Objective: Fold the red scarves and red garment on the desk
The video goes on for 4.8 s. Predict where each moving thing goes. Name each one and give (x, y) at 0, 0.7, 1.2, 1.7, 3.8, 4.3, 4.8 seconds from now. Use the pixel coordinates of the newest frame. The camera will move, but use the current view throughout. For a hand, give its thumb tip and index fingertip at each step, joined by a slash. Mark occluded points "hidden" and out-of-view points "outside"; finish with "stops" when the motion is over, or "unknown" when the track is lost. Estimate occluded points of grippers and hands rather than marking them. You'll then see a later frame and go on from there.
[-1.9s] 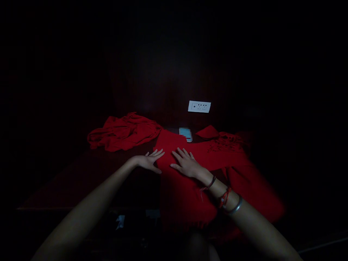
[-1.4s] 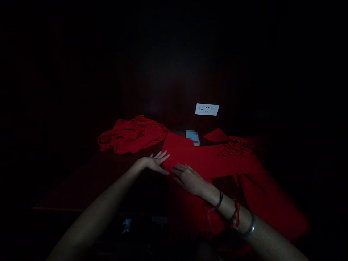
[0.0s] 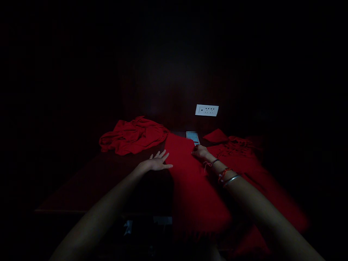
red fringed garment with collar and sleeve: (193, 175) (193, 175) (196, 172) (226, 163) (197, 157) (190, 167) (187, 173)
left hand: (173, 166)/(168, 154) (172, 160)/(170, 153) (175, 160)/(170, 150) (175, 160)/(171, 150) (152, 135)/(150, 125) (143, 142)/(144, 130) (125, 145)/(122, 144)
right hand: (191, 154)/(194, 150) (193, 150)/(196, 150) (196, 141)/(198, 138) (232, 104)/(233, 101) (220, 145)/(225, 135) (211, 155)/(215, 141) (206, 164)/(208, 148)

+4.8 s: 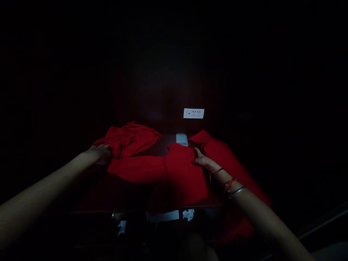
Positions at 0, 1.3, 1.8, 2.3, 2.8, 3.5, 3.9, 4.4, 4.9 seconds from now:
red fringed garment with collar and sleeve: (175, 172) (175, 167) (176, 167) (174, 168) (176, 170) (179, 167) (179, 172) (186, 181) (182, 178)
left hand: (116, 150)/(113, 149) (170, 144)/(170, 143) (171, 143)/(167, 138) (166, 162)/(162, 154) (173, 165)/(173, 160) (174, 168)/(179, 161) (179, 165)/(184, 161) (175, 181)/(174, 167) (178, 167)/(172, 157)

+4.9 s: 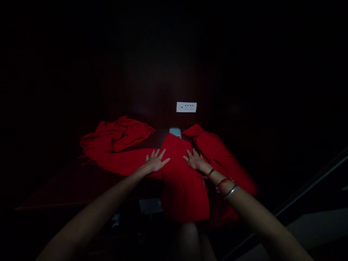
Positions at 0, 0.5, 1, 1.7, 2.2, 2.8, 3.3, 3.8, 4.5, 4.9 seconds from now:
red fringed garment with collar and sleeve: (175, 169) (173, 166) (171, 163) (173, 165) (172, 164) (172, 163) (171, 161) (169, 163) stops
left hand: (170, 159)/(165, 149) (126, 143)/(120, 134) (76, 131)/(65, 124) (136, 153)/(140, 144) (163, 140)/(163, 141) (168, 150)/(158, 144) (168, 144)/(164, 140) (159, 144)/(159, 145) (168, 130)/(169, 128) (164, 133)/(162, 135)
right hand: (183, 156)/(187, 150) (168, 156)/(170, 147) (150, 160)/(152, 153) (158, 152)/(160, 144) (171, 150)/(173, 144) (167, 137)/(165, 139) (166, 127)/(165, 126) (173, 149)/(174, 143) (175, 160)/(169, 151) unknown

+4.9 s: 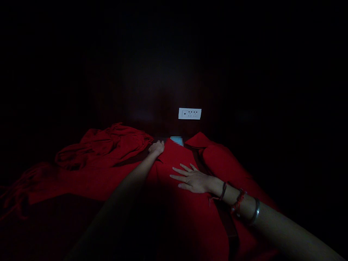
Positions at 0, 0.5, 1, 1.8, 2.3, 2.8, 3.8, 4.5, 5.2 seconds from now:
red fringed garment with collar and sleeve: (171, 184) (172, 185) (171, 186) (170, 180) (170, 180) (169, 179) (174, 181) (170, 183) (173, 194)
left hand: (164, 144)/(162, 145) (171, 138)/(174, 136) (163, 148)/(161, 148) (164, 153)/(161, 153) (165, 153)/(160, 157) (160, 155)/(156, 158) (171, 180)/(170, 165) unknown

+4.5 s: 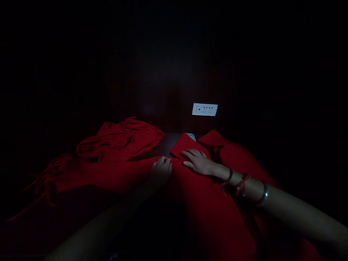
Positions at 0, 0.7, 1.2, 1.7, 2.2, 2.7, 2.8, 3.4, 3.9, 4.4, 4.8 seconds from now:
red fringed garment with collar and sleeve: (185, 181) (188, 193) (198, 191) (188, 192) stops
right hand: (184, 162)/(182, 152) (178, 187)/(183, 170) (214, 153)/(208, 149) (172, 182)/(176, 169) (186, 180)/(188, 166) (189, 181)/(193, 169) unknown

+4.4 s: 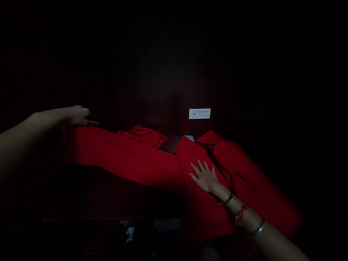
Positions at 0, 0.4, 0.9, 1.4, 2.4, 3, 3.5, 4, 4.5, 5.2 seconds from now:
left hand: (100, 124)/(92, 123) (141, 149)/(143, 146) (173, 169)/(173, 160) (183, 172)/(187, 164) (182, 179)/(187, 179) (186, 178)/(186, 180) (187, 181)/(194, 178) (187, 185)/(193, 181) (183, 177)/(185, 166) (179, 167)/(180, 158)

